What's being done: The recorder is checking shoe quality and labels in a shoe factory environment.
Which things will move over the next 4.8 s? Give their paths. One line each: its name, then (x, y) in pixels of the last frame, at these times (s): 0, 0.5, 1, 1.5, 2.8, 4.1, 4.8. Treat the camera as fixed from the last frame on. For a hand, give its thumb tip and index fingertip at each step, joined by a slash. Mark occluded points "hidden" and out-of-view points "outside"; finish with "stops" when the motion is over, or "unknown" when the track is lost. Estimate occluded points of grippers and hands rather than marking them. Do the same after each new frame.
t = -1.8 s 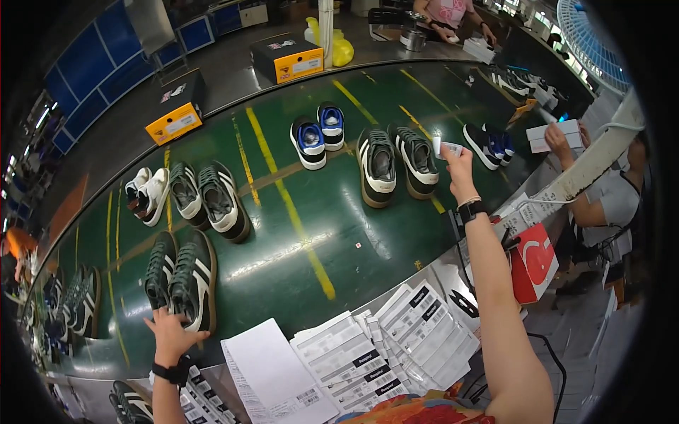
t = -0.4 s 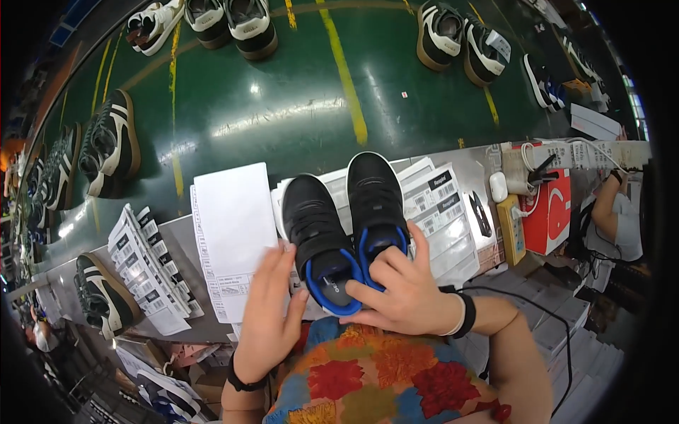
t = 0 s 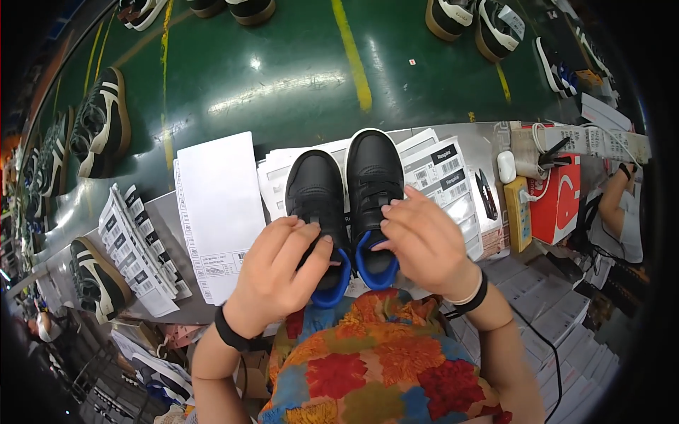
black sneaker with blue lining (left shoe): (317, 217) (305, 256) (304, 211) (306, 260) (399, 52) stops
black sneaker with blue lining (right shoe): (375, 204) (391, 220) (366, 193) (383, 235) (448, 38) stops
barcode sticker label: hidden hidden hidden hidden (156, 274) (140, 208) (457, 32)
left hand: (322, 261)/(323, 235) (324, 166)/(314, 170) (292, 243)/(295, 186) (263, 279)/(282, 214) (158, 297)/(154, 304) (163, 304)/(140, 284) (174, 120)/(137, 97)
right hand: (380, 240)/(385, 221) (365, 146)/(368, 151) (382, 220)/(381, 170) (428, 237)/(403, 184) (184, 260)/(163, 250) (152, 229)/(140, 214) (471, 45)/(484, 52)

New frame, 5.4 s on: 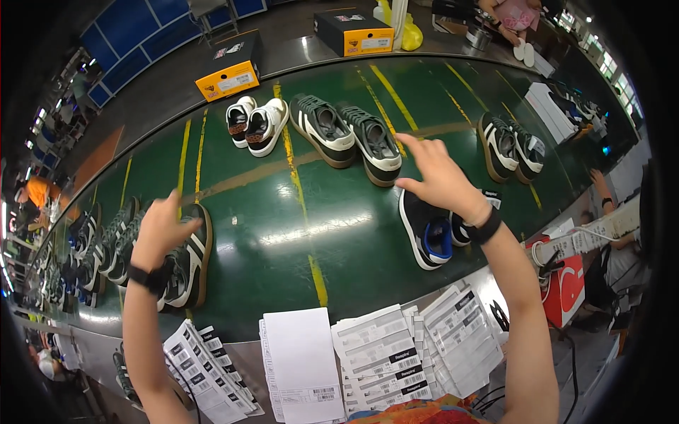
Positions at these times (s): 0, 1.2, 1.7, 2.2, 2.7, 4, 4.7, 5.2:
green sneaker with white stripes (left shoe): (323, 129) (323, 129) (323, 129) (319, 191) (365, 306) (349, 202) stops
green sneaker with white stripes (right shoe): (372, 144) (367, 203) (417, 324) (403, 198) (390, 192) (390, 192) (414, 332) (424, 212)
left hand: (198, 228)/(182, 199) (371, 270)/(373, 237) (434, 393)/(437, 365) (355, 248)/(339, 218) (405, 376)/(379, 365) (352, 336)/(347, 309) (431, 392)/(410, 325) (411, 371)/(414, 292)
right hand: (403, 181)/(404, 134) (377, 210)/(370, 193) (402, 276)/(399, 277) (411, 176)/(404, 166) (370, 293)/(368, 276) (424, 178)/(421, 158) (396, 259)/(412, 265) (451, 207)/(447, 196)

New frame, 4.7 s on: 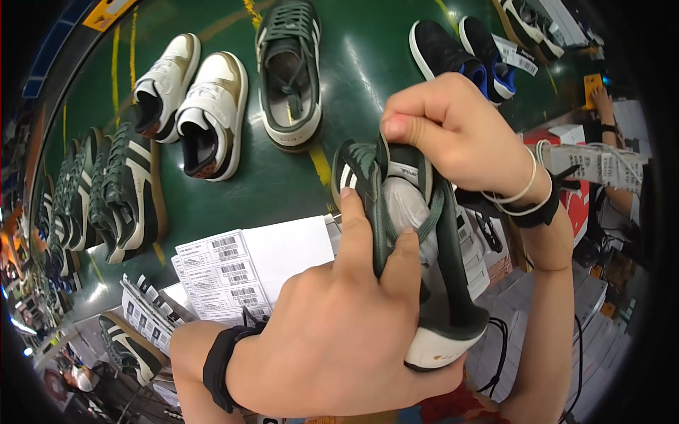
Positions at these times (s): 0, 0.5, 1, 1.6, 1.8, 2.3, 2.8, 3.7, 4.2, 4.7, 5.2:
green sneaker with white stripes (left shoe): (289, 72) (289, 72) (289, 72) (289, 72) (289, 72) (320, 47) (327, 52) hidden outside stops
green sneaker with white stripes (right shoe): (412, 244) (411, 70) (387, 26) (387, 26) (396, 27) (406, 34) (405, 23) hidden outside stops
black and orange shoe box: (109, 10) (109, 10) (109, 10) (109, 10) (109, 10) outside hidden (393, 21) stops
stack of white barcode label sheets: (255, 270) (255, 270) (255, 270) (255, 270) (255, 270) (255, 270) (255, 270) (255, 270) (255, 270) (255, 270) (254, 287)
left hand: (440, 346)/(409, 240) (413, 320)/(420, 187) unknown
right hand: (378, 128)/(403, 139) (467, 51)/(460, 33) (531, 265)/(550, 152) (326, 97)/(320, 71) (438, 79)/(448, 58) (418, 115)/(422, 88) (342, 109)/(381, 88) unknown

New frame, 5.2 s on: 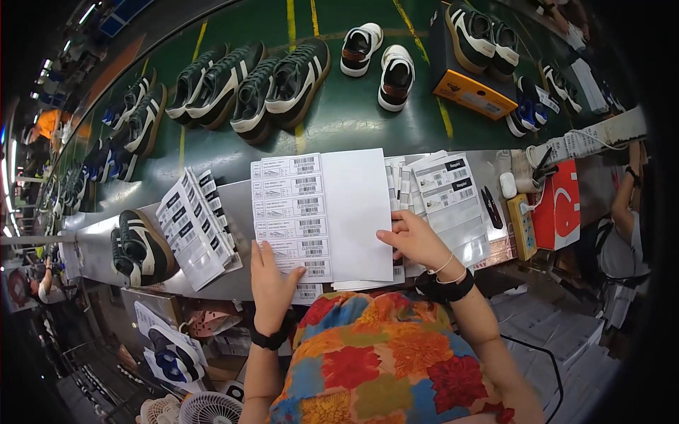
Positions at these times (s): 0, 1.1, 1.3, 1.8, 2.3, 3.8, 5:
white sneaker with gold trim (left shoe): (361, 49) (359, 55) (385, 48) (377, 164) (374, 154) (448, 95) (498, 134)
white sneaker with gold trim (right shoe): (396, 77) (406, 79) (410, 98) (417, 179) (406, 171) (531, 149) (526, 136)
stack of white barcode label sheets: (321, 217) (374, 189) stops
sheet of black-and-white Respira labels: hidden (348, 222) (348, 222) hidden hidden hidden (394, 228)
left hand: (298, 269)/(263, 242) (272, 247)/(244, 196) (295, 210)/(260, 152) (354, 211)/(370, 177) (375, 185)/(378, 161) (435, 139)/(412, 97) (414, 237)/(424, 213)
right hand: (377, 233)/(383, 224) (360, 75)/(370, 46) (374, 55)/(377, 52) (411, 245)/(410, 219) (411, 202)/(414, 183) (563, 162)/(534, 134) (442, 249)/(449, 247)

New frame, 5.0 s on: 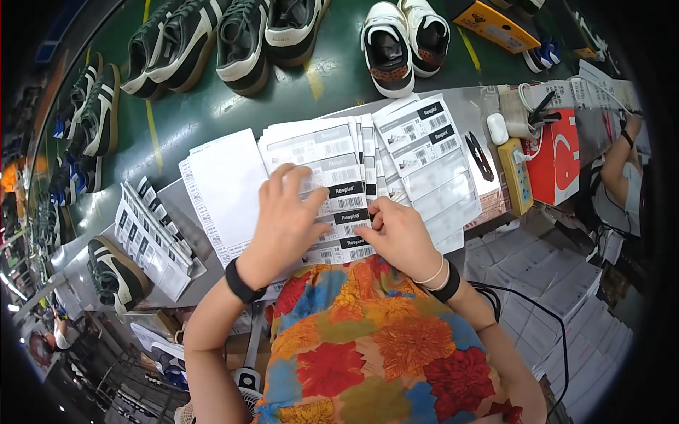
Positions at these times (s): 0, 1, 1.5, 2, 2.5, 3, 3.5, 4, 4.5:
sheet of black-and-white Respira labels: (320, 191) (341, 178) (343, 176) (340, 176) (340, 176) (344, 199) (340, 220) (341, 239) (342, 176)
barcode sticker label: (334, 195) (334, 195) (334, 195) (334, 195) (334, 195) (340, 202) (349, 212) (361, 226) (386, 249)
left hand: (321, 218)/(324, 189) (367, 171)/(336, 154) (369, 170)/(337, 152) (367, 171)/(337, 154) (366, 171)/(336, 153) (387, 202)/(393, 190) (387, 180)/(382, 175) (398, 186)/(387, 181) (345, 122)/(354, 123)
right hand: (363, 227)/(374, 220) (389, 211)/(392, 185) (387, 212)/(394, 186) (391, 208)/(395, 182) (386, 212)/(393, 187) (414, 212)/(414, 202) (414, 208)/(414, 189) (421, 213)/(418, 195) (434, 274)/(441, 283)

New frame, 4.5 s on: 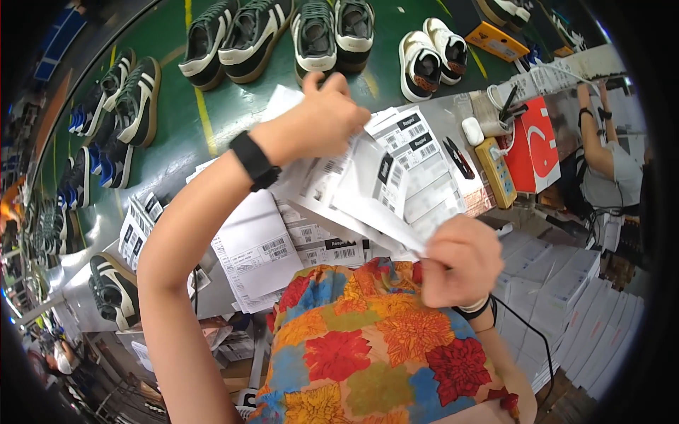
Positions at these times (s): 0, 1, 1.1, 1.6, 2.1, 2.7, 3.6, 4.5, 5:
green sneaker with white stripes (left shoe): (314, 42) (327, 29) (333, 30) (264, 27) (279, 22) (279, 22) (310, 127) (326, 25) (326, 25)
green sneaker with white stripes (right shoe): (354, 35) (366, 8) (371, 3) (349, 45) (358, 78) (393, 45) (398, 22) stops
pair of green sneakers with white stripes: (236, 42) (233, 36) (211, 42) (211, 50) stops
stack of white barcode label sheets: (253, 244) (253, 244) (253, 244) (253, 244) (253, 244) (253, 244) (253, 244) (239, 183) (277, 135)
sheet of black-and-white Respira labels: (345, 180) (325, 188) stops
barcode sticker label: (387, 228) (483, 40) stops
white barcode sticker label: (261, 253) (261, 253) (261, 253) (261, 253) (261, 253) (261, 253) hidden (270, 229) (353, 174)
left hand: (347, 134)/(354, 134) (231, 70)/(213, 62) (209, 71)/(188, 61) (262, 91)/(246, 72) (388, 137)/(367, 123) (260, 105)/(255, 69) (328, 167)/(312, 120) (216, 213)/(227, 222) (247, 138)/(246, 156)
right hand: (432, 248)/(439, 249) (352, 57)/(368, 37) (354, 38)/(371, 32) (378, 53)/(386, 46) (364, 70)/(359, 49) outside (305, 47)/(303, 47) (315, 200)/(307, 181) (388, 164)/(391, 173)

